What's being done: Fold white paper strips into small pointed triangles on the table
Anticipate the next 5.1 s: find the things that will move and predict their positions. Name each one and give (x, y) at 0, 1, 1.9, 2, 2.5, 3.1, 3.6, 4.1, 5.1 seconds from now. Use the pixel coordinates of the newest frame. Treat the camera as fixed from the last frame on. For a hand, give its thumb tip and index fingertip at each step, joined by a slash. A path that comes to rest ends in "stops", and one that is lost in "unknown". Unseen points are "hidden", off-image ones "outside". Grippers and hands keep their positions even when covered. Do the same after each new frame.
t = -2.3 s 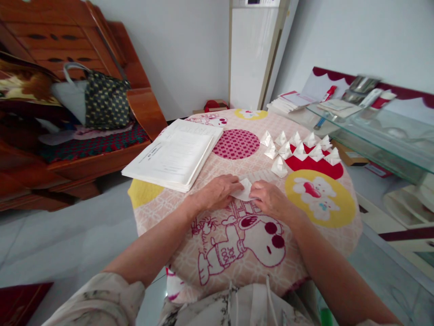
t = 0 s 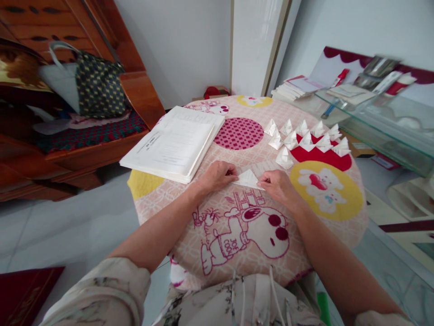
left hand: (236, 178)/(234, 180) (234, 179)/(233, 180) (239, 185)/(247, 187) (239, 186)/(251, 186) (242, 190)/(254, 188) (242, 188)/(252, 188) (241, 186)/(246, 189) (241, 187)/(246, 189) (227, 180)/(240, 176)
right hand: (259, 184)/(261, 188) (260, 184)/(261, 188) (259, 184)/(262, 187) (259, 183)/(262, 187) (260, 184)/(260, 187) (256, 183)/(252, 184) (253, 186)/(252, 187) (271, 187)/(274, 188) (251, 185)/(251, 186)

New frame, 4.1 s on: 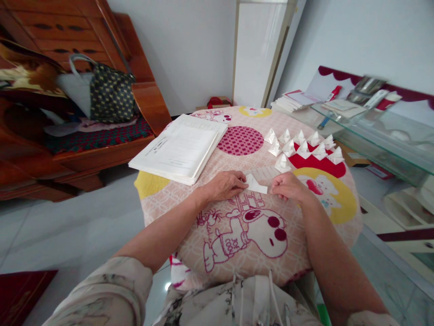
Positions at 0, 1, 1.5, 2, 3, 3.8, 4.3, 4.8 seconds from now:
small folded white paper: (254, 185) (245, 182) (245, 182) (248, 175) (239, 161) stops
left hand: (242, 190)/(247, 193) (228, 184)/(241, 180) (237, 180)/(238, 180) (241, 165)/(242, 164) (233, 158)/(237, 153) (236, 155)/(238, 153) (241, 156)/(238, 157) (238, 155)/(233, 155)
right hand: (271, 191)/(273, 192) (251, 189)/(251, 190) (251, 189)/(252, 190) (249, 166)/(251, 169) (246, 157)/(246, 161) (246, 156)/(247, 160) (244, 158)/(245, 162) (244, 157)/(244, 160)

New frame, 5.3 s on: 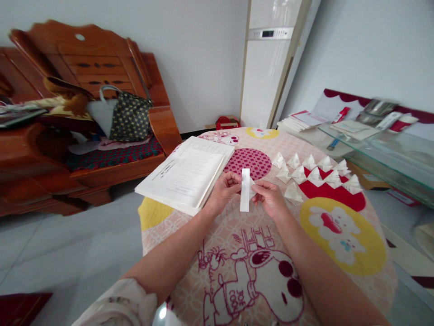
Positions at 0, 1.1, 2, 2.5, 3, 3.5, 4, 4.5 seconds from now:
small folded white paper: (245, 189) (247, 193) (250, 193) (249, 192) (249, 193) (250, 193) (251, 197) (250, 197)
left hand: (247, 186)/(240, 183) (245, 194)/(246, 196) (254, 198)/(249, 190) (255, 197)/(250, 190) (250, 194)/(247, 189) (249, 195)/(246, 196) (250, 196)/(246, 198) (250, 189)/(246, 196)

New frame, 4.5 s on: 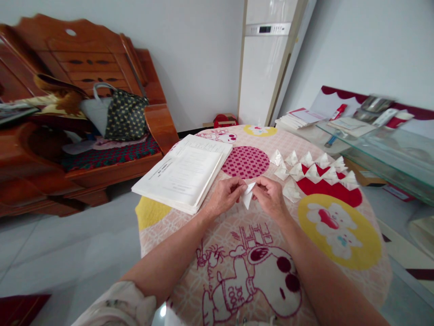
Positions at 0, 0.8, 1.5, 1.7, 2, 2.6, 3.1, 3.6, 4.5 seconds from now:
small folded white paper: (248, 195) (248, 196) (254, 189) (252, 185) (237, 186) (246, 189) (246, 189) (248, 190) (249, 193)
left hand: (248, 186)/(244, 194) (249, 188)/(244, 195) (245, 189)/(240, 192) (240, 185)/(236, 186) (232, 178)/(229, 181) (248, 192)/(244, 183) (249, 190)/(246, 182) (250, 190)/(249, 182) (247, 191)/(245, 189)
right hand: (251, 187)/(251, 192) (252, 184)/(253, 189) (267, 175)/(272, 184) (266, 175)/(268, 183) (260, 182)/(258, 181) (253, 186)/(250, 184) (253, 187)/(252, 185) (253, 187)/(252, 184) (249, 188)/(252, 188)

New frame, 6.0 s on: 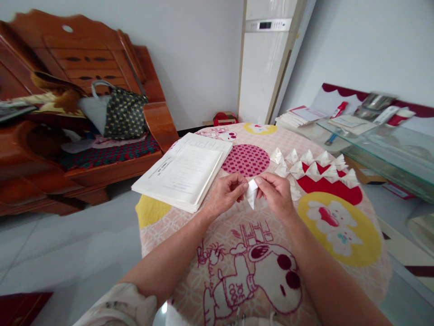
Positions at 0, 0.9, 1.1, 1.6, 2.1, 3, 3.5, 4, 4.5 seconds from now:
small folded white paper: (252, 192) (246, 180) (239, 179) (241, 184) (247, 192) (248, 197) (249, 196) (243, 186) (244, 188)
left hand: (251, 184)/(246, 190) (237, 170)/(236, 169) (234, 167)/(239, 172) (243, 179)/(239, 183) (249, 181)/(245, 189) (250, 184)/(242, 194) (250, 185)/(246, 194) (241, 175)/(236, 184) (242, 175)/(237, 185)
right hand: (258, 178)/(256, 190) (252, 185)/(252, 189) (244, 193)/(241, 198) (246, 189)/(248, 197) (251, 186)/(254, 192) (249, 188)/(255, 198) (249, 188)/(254, 198) (258, 177)/(257, 182) (249, 186)/(253, 194)

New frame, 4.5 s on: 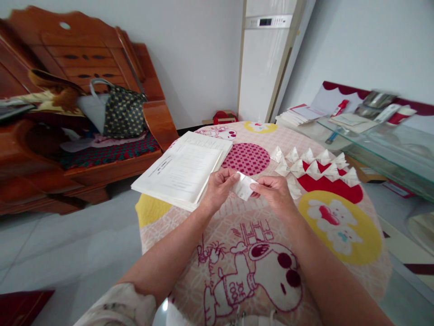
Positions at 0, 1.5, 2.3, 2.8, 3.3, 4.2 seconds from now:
small folded white paper: (244, 187) (253, 185) (252, 187) (247, 183) (252, 192) (255, 189)
left hand: (243, 174)/(237, 184) (249, 188)/(241, 182) (246, 189)/(240, 188) (254, 187)/(251, 182) (251, 184)/(245, 191) (252, 185)/(243, 194)
right hand: (249, 184)/(253, 193) (259, 180)/(261, 186) (257, 182)/(259, 188) (254, 185)/(256, 191) (253, 183)/(255, 190) (258, 179)/(260, 184)

